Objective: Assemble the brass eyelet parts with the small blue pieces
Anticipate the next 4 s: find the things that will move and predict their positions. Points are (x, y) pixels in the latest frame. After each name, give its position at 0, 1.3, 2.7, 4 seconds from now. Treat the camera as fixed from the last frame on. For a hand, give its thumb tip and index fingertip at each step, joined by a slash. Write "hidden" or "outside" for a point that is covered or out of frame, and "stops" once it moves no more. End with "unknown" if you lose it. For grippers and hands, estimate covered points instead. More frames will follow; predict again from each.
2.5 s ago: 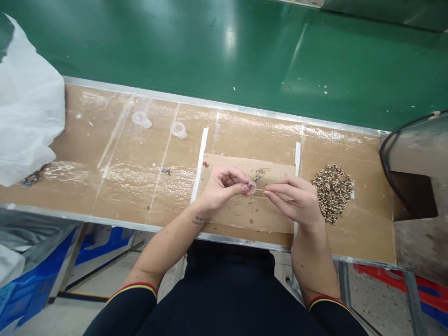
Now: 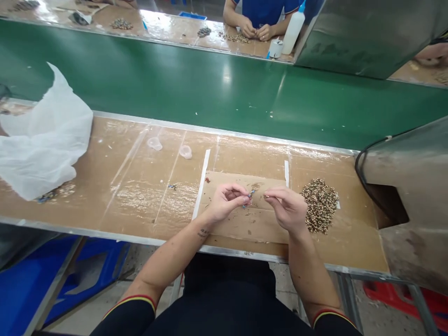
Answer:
small blue piece: (250, 195) (253, 201) (253, 201) (255, 205)
small brass eyelet: (265, 196) (257, 201) (258, 201) (257, 206)
left hand: (250, 199)/(246, 196) (253, 202)/(252, 206) (255, 203)/(253, 203) (254, 206)/(255, 209)
right hand: (264, 196)/(259, 196) (257, 200)/(256, 203) (260, 201)/(255, 196) (258, 205)/(254, 206)

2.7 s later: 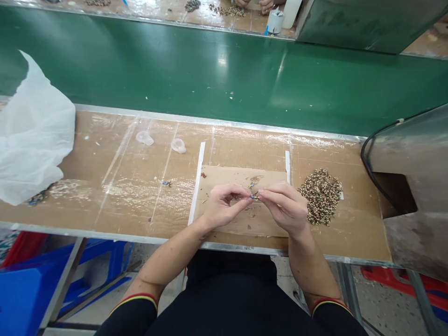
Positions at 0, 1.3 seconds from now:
right hand: (259, 196)/(253, 192) (257, 201)/(252, 203)

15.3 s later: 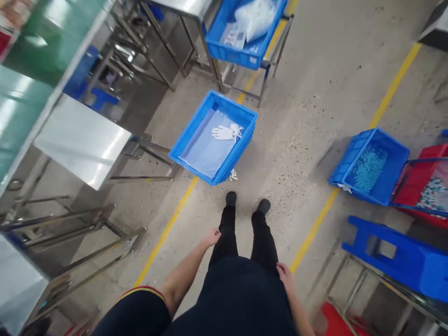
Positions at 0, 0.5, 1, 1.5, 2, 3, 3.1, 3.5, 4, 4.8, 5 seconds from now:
crumpled white glove: (233, 175) (233, 175) (264, 200) outside outside outside outside outside outside outside outside
left hand: (226, 233)/(224, 233) (237, 182)/(235, 180) (263, 201)/(259, 201) outside outside outside outside outside outside outside outside

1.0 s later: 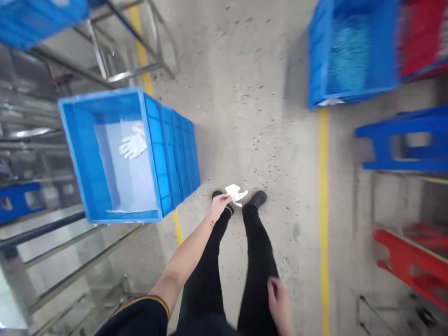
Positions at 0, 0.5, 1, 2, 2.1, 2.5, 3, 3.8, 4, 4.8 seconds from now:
crumpled white glove: (235, 193) hidden hidden hidden hidden hidden hidden hidden hidden outside

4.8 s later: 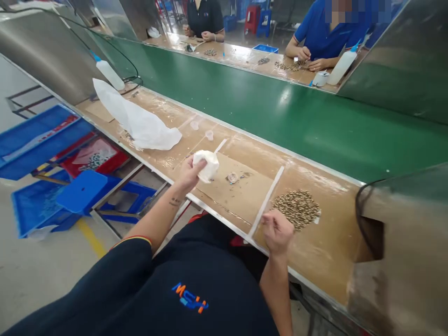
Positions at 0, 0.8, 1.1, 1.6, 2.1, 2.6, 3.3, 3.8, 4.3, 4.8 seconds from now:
thin wooden stick: hidden (234, 182) (235, 180) (230, 187) (227, 203) hidden hidden hidden hidden hidden
crumpled white glove: (206, 165) (196, 182) (199, 180) (210, 186) (213, 201) (212, 212) (211, 212) (211, 214) (207, 216) (204, 214)
left hand: (206, 159)/(205, 156) (194, 178)/(198, 176) (198, 174)/(202, 175) (210, 183)/(212, 181) (213, 191)/(212, 197) (217, 206)/(223, 208) (218, 208)/(221, 211) (215, 211)/(222, 214) (209, 206)/(222, 213) (208, 207)/(218, 214)
right hand: (265, 214)/(261, 222) (235, 181)/(235, 183) (237, 179)/(236, 182) (236, 188)/(233, 192) (229, 202)/(226, 207) (226, 209)/(224, 217) (222, 213)/(221, 218) (227, 212)/(225, 227) (223, 216)/(217, 219) (219, 218)/(215, 223)

